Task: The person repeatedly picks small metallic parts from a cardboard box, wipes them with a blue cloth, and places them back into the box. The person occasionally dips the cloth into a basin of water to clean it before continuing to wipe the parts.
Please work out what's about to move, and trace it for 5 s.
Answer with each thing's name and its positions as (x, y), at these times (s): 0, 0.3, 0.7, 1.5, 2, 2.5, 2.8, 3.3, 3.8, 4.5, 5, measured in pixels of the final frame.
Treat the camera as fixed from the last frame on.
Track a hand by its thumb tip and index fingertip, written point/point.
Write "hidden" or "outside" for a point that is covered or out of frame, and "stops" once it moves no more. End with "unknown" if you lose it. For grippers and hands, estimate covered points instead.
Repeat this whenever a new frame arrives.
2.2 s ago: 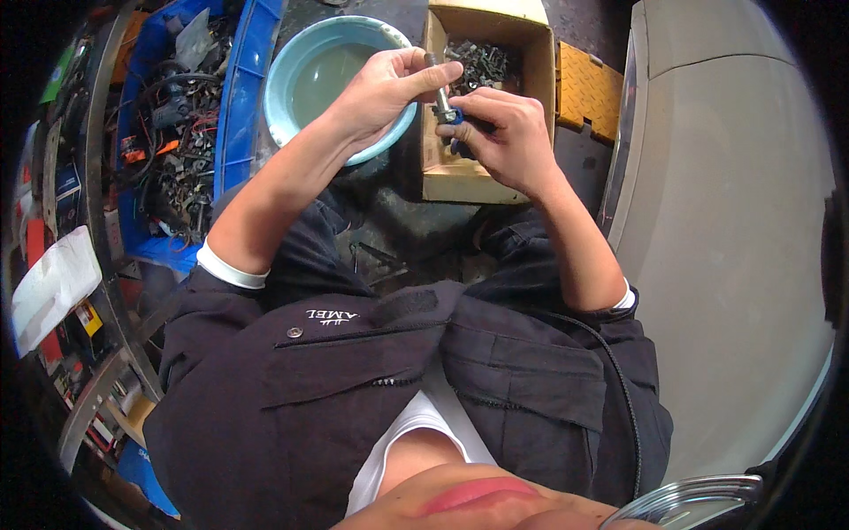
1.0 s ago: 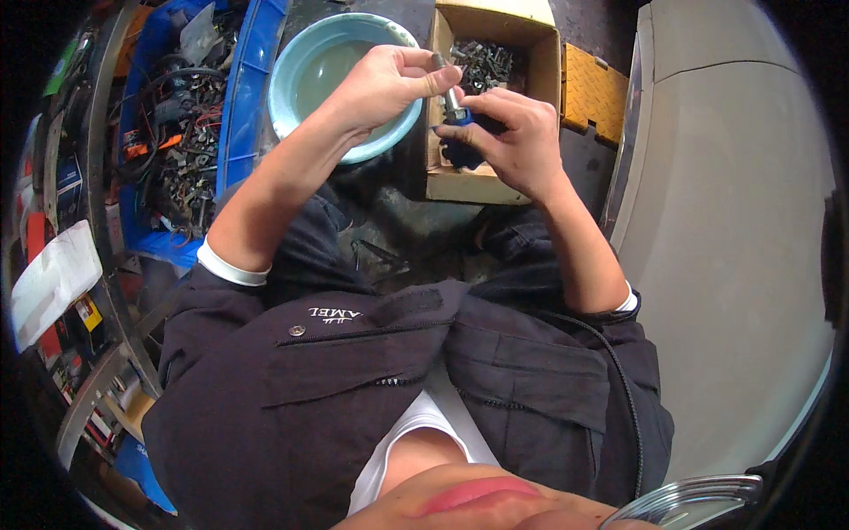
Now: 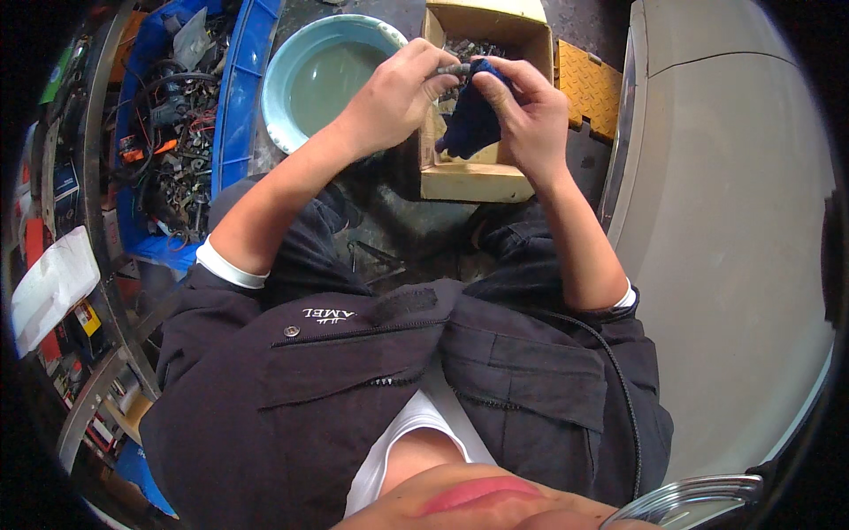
silver metal bolt: (455, 69) (452, 91) (462, 88) (438, 81) (443, 82) (440, 90) (452, 93) (451, 79) (438, 87) (446, 101) (438, 91)
blue cloth: (474, 114) (472, 120) (470, 129) (476, 101) (470, 122) (472, 114) (467, 117) (480, 110) (476, 109) (473, 115) (460, 103)
left hand: (448, 80)/(454, 65) (437, 94)/(454, 80) (439, 95)/(456, 76) (452, 89)/(452, 67) (458, 90)/(456, 67) (460, 89)/(461, 95) (449, 76)/(463, 111) (445, 70)/(463, 95) (456, 104)/(456, 87) (443, 109)/(447, 82) (446, 99)/(460, 80)
right hand: (475, 81)/(476, 67) (461, 101)/(469, 98) (477, 84)/(471, 103) (470, 89)/(482, 57) (473, 84)/(474, 64) (471, 86)/(465, 67) (469, 87)/(467, 71) (492, 69)/(499, 55) (484, 83)/(487, 67) (477, 92)/(475, 76) (451, 117)/(455, 95)

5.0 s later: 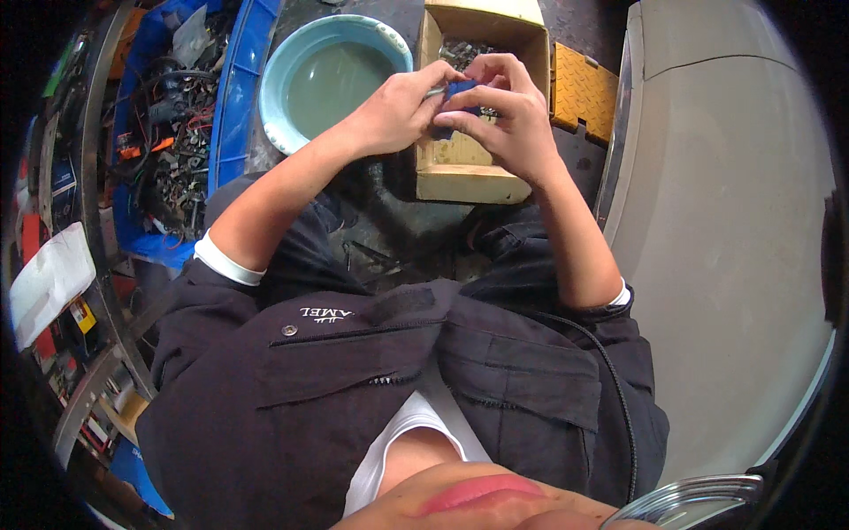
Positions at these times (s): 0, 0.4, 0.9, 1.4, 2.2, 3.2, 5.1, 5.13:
silver metal bolt: (438, 91) (454, 91) (461, 85) (456, 90) (438, 106) (438, 112) (445, 102) (444, 102)
blue cloth: (459, 103) (464, 115) (471, 140) (468, 114) (461, 109) (458, 143) (475, 118) (472, 118)
left hand: (445, 99)/(460, 81) (443, 99)/(468, 82) (451, 94)/(454, 72) (454, 84)/(446, 91) (443, 83)/(424, 112) (452, 87)/(419, 119) (443, 71)/(426, 97) (442, 70)/(426, 98)
right hand: (450, 117)/(455, 95) (455, 98)/(458, 94) (483, 68)/(479, 102) (466, 81)/(480, 104) (441, 119)/(465, 109) (459, 135)/(461, 151) (443, 114)/(472, 117) (441, 118)/(473, 119)

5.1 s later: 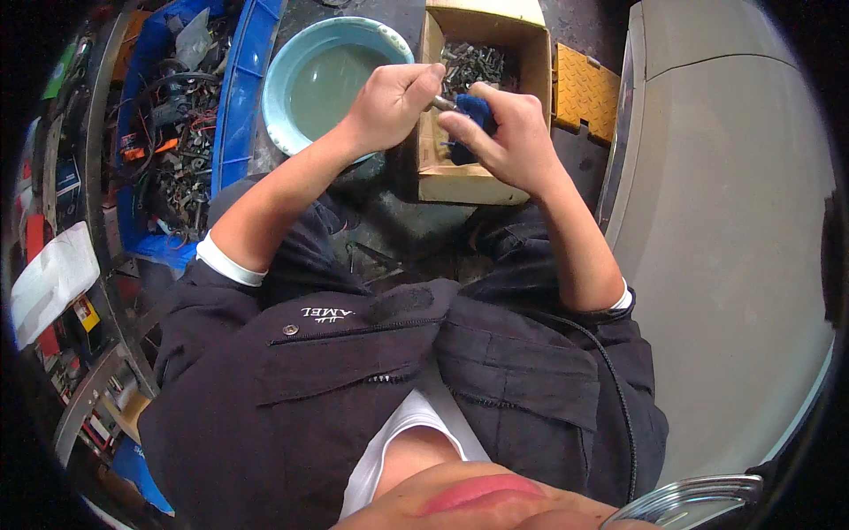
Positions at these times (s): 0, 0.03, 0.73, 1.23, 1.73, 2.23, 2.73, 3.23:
silver metal bolt: (443, 103) (442, 103) (435, 55) (433, 47) (451, 66) (444, 61) (427, 50) (434, 61)
blue cloth: (472, 119) (470, 119) (459, 122) (476, 103) (473, 76) (459, 105) (449, 90) (457, 113)
left hand: (441, 72)/(424, 99) (440, 71)/(424, 100) (424, 46)/(451, 58) (441, 65)/(455, 40) (452, 91)/(460, 46) (440, 103)/(447, 29) (424, 82)/(441, 19) (436, 90)/(440, 28)
right hand: (441, 116)/(470, 118) (438, 120)/(471, 120) (442, 87)/(461, 95) (504, 29)/(508, 35) (464, 52)/(463, 36) (443, 76)/(440, 63) (433, 94)/(431, 81) (445, 79)/(446, 69)

